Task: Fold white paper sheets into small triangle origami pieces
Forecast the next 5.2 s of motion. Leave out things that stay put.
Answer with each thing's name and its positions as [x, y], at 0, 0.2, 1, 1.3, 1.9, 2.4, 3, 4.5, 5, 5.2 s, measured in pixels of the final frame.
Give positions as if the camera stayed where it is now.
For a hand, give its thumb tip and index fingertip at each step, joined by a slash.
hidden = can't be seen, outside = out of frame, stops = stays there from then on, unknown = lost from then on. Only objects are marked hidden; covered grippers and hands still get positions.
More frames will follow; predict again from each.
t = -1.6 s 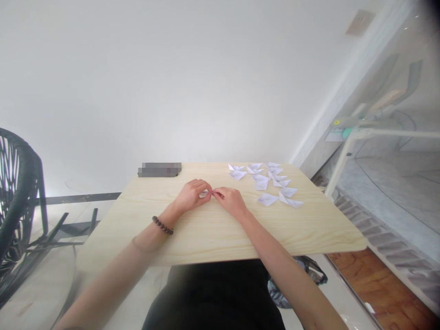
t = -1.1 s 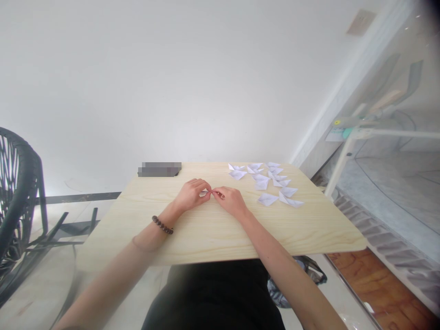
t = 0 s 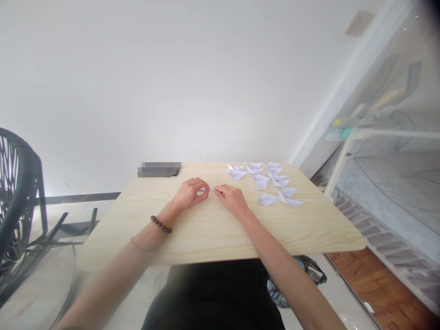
left hand: [207, 192]/[209, 191] [209, 193]/[211, 191] [209, 193]/[211, 191] [210, 191]/[211, 191] [211, 192]/[211, 190] [207, 191]/[211, 191] [211, 192]/[211, 190] [211, 189]/[217, 187] stops

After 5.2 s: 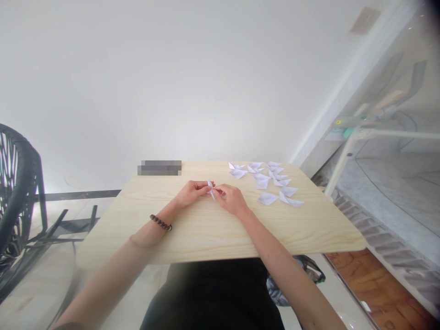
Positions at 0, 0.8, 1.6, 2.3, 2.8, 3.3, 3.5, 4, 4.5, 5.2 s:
left hand: [212, 189]/[218, 185] [212, 191]/[217, 186] [213, 190]/[216, 183] [212, 191]/[217, 185] [211, 189]/[214, 185] [211, 190]/[207, 196] [212, 192]/[207, 198] [211, 191]/[204, 196] [209, 191]/[204, 196] [213, 190]/[208, 195]

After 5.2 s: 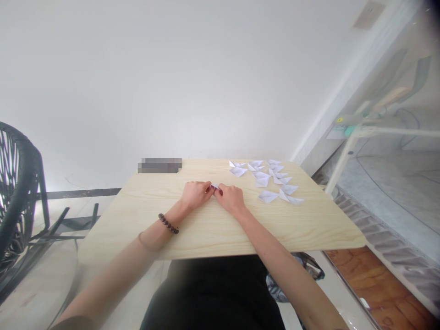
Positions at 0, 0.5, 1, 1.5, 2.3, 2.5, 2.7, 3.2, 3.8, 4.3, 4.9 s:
left hand: [213, 188]/[208, 193] [213, 189]/[217, 182] [215, 186]/[217, 184] [212, 186]/[213, 182] [214, 188]/[213, 184] [213, 191]/[214, 186] [214, 193]/[213, 189] [214, 194]/[213, 190] [211, 190]/[210, 186] stops
right hand: [218, 190]/[221, 193] [219, 187]/[220, 190] [219, 188]/[220, 190] [219, 186]/[216, 185] [219, 185]/[218, 189] [220, 186]/[221, 191] [220, 187]/[220, 187] [219, 188]/[219, 191] [218, 187]/[217, 187] [218, 186]/[215, 186] [216, 187]/[215, 191]

